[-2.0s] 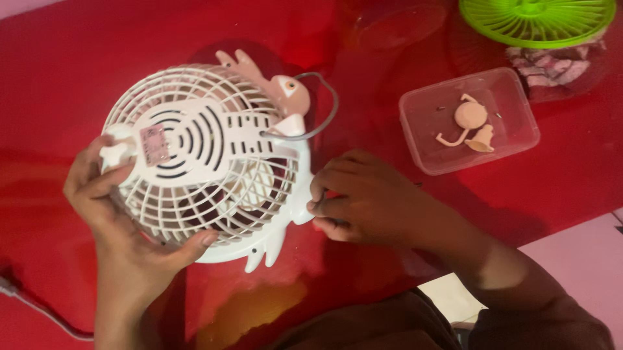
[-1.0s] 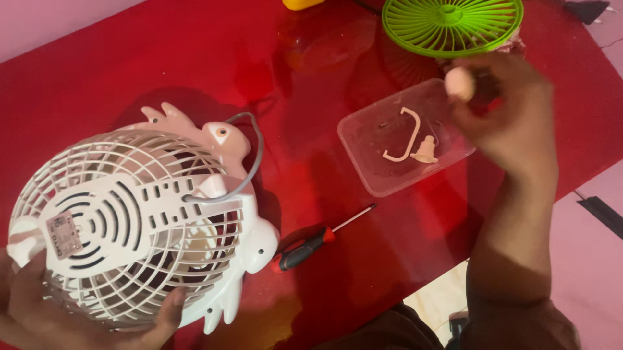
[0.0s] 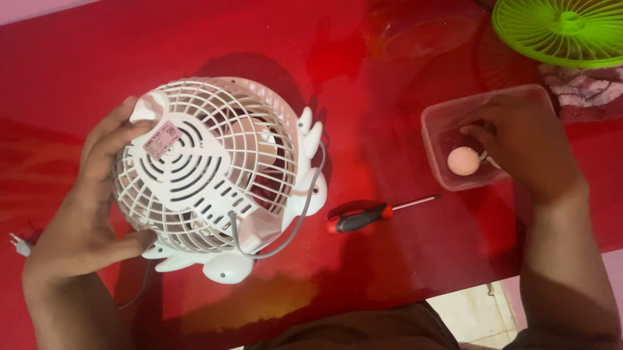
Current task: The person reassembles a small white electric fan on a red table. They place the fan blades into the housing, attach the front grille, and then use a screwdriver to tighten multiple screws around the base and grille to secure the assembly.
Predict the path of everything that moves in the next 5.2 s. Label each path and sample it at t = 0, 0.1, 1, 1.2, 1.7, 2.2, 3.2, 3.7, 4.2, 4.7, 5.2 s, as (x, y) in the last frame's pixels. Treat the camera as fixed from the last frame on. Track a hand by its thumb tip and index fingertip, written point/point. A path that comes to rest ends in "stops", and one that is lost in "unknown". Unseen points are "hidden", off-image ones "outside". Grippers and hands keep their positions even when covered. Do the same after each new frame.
white electric fan: (209, 173) (208, 174) (205, 174) (205, 174) (208, 169) (210, 169) (174, 179) (181, 164) (185, 162) (184, 164) (189, 158)
red and black screwdriver: (371, 216) (371, 216) (371, 216) (371, 216) (371, 216) (371, 216) (342, 210) (301, 206) (267, 218) (268, 228) (253, 227)
left hand: (155, 240)/(147, 131) (157, 241)/(148, 133) (187, 223)/(155, 150) (186, 222)/(155, 150) (186, 218)/(158, 146) (198, 225)/(162, 144) (235, 239)/(196, 200) (259, 267)/(229, 234) (253, 258)/(230, 207) (261, 269)/(243, 235) (263, 257)/(238, 229)
right hand: (467, 130)/(469, 117) (469, 131)/(475, 116) (326, 189)/(320, 179) (330, 190)/(323, 182) (330, 188)/(325, 181) (330, 215)/(326, 190) (291, 271)/(275, 245) (266, 238)/(247, 224) (232, 280)/(190, 230) (222, 294)/(205, 240) (217, 298)/(190, 256)

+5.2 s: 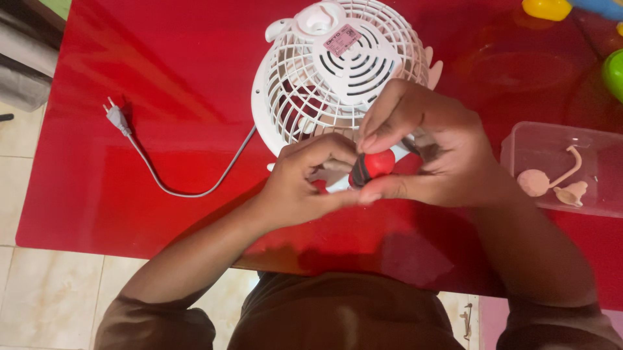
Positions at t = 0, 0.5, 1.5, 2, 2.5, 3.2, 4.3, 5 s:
red and black screwdriver: (371, 166) (374, 177) (375, 180) (380, 186) (380, 191) (379, 181) stops
left hand: (364, 197)/(354, 163) (359, 197)/(366, 168) (360, 197)/(365, 166) (359, 200)/(361, 168) (360, 212)/(363, 174) (365, 197)/(365, 163) (361, 192)/(376, 162) (364, 194)/(371, 169)
right hand: (368, 203)/(368, 155) (381, 199)/(373, 162) (390, 208)/(372, 177) (384, 211)/(369, 193) (383, 226)/(366, 192) (383, 217)/(377, 187) (385, 209)/(374, 171) (391, 213)/(380, 173)

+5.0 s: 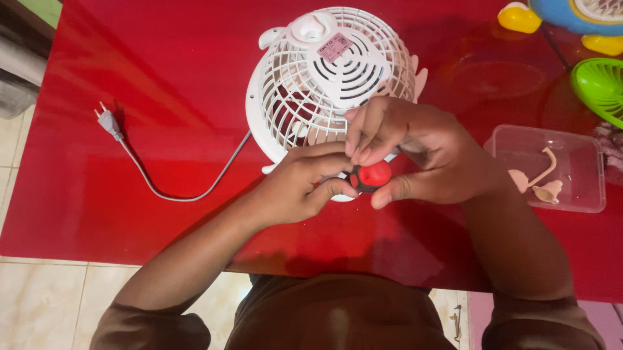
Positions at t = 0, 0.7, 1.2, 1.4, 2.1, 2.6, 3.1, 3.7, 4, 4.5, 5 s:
red and black screwdriver: (369, 176) (367, 174) (368, 177) (368, 178) (283, 126) (287, 121) (287, 120) (279, 127) (276, 121) (280, 119) (275, 122)
left hand: (355, 195)/(360, 170) (354, 196)/(359, 178) (361, 203)/(345, 172) (357, 204)/(354, 171) (292, 160)/(291, 121) (292, 160)/(287, 126) (292, 156)/(290, 121) (286, 161)/(289, 123) (287, 150)/(288, 114) (288, 153)/(294, 128) (289, 152)/(295, 107)
right hand: (381, 209)/(370, 171) (372, 204)/(378, 166) (389, 189)/(378, 168) (385, 200)/(380, 166) (292, 145)/(273, 99) (293, 140)/(275, 98) (293, 141)/(275, 99) (278, 150)/(271, 100) (280, 137)/(274, 97) (280, 136)/(272, 94) (274, 123)/(277, 98)

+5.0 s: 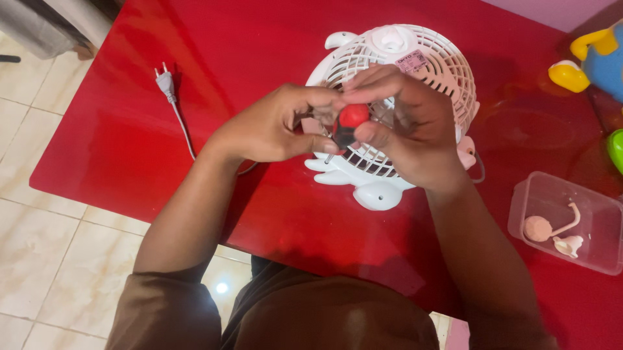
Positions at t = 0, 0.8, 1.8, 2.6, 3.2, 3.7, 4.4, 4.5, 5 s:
white electric fan: (391, 107) (392, 105) (388, 107) (394, 105) (393, 105) (408, 112) (411, 111) (413, 112) (417, 109)
red and black screwdriver: (349, 124) (350, 124) (344, 133) (356, 130) (356, 124) (401, 147) (381, 99) (378, 103) (378, 98)
left hand: (341, 155)/(358, 114) (339, 155)/(355, 121) (313, 161)/(302, 151) (327, 157)/(316, 178) (327, 156)/(317, 175) (392, 200)/(383, 206) (357, 145)/(350, 130) (356, 144)/(349, 130) (366, 139)/(351, 116)
right hand: (348, 125)/(355, 102) (363, 130)/(353, 103) (352, 133)/(353, 108) (352, 140)/(350, 113) (356, 132)/(370, 95) (395, 176)/(382, 147) (377, 103)/(380, 83) (369, 104)/(374, 82) (356, 115)/(381, 67)

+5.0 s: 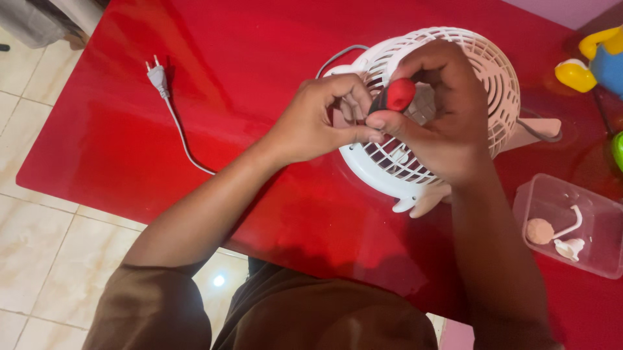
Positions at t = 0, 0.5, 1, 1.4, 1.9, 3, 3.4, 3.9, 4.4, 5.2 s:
red and black screwdriver: (391, 100) (391, 106) (382, 100) (384, 107) (386, 112) (383, 107) (379, 110) (374, 115) (375, 111) (414, 86)
left hand: (375, 141)/(361, 117) (381, 136)/(372, 113) (373, 133)/(374, 109) (371, 136)/(365, 117) (372, 142)/(372, 120) (378, 144)/(360, 114) (377, 145)/(368, 110) (337, 83)/(349, 78) (332, 83)/(339, 69) (348, 108)/(344, 113)
right hand: (368, 116)/(396, 69) (390, 104)/(386, 69) (401, 102)/(391, 72) (409, 103)/(404, 87) (403, 113)/(399, 92) (373, 124)/(388, 96) (382, 119)/(386, 94) (372, 128)/(381, 95) (349, 124)/(363, 105) (422, 101)/(404, 80)

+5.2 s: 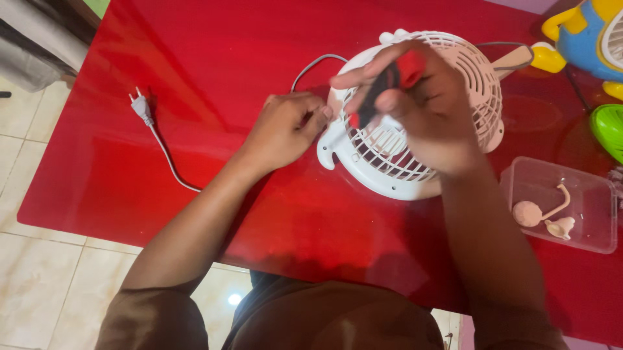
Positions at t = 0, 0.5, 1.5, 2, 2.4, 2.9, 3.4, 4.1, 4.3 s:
red and black screwdriver: (382, 89) (352, 98) (337, 103) (347, 101) (344, 108) (344, 99) (338, 105) (342, 108) (336, 105)
left hand: (329, 114)/(325, 120) (330, 137)/(331, 120) (344, 136)/(330, 107) (341, 137)/(331, 118) (343, 141)/(333, 114) (345, 132)/(336, 112) (324, 170)/(334, 120) (320, 160)/(326, 137) (321, 159)/(321, 139)
right hand: (390, 103)/(373, 84) (337, 110)/(333, 95) (324, 112)/(333, 77) (326, 112)/(352, 84) (329, 119)/(352, 84) (330, 109)/(343, 86) (332, 104)/(342, 74) (343, 108)/(356, 86) (339, 118)/(355, 90)

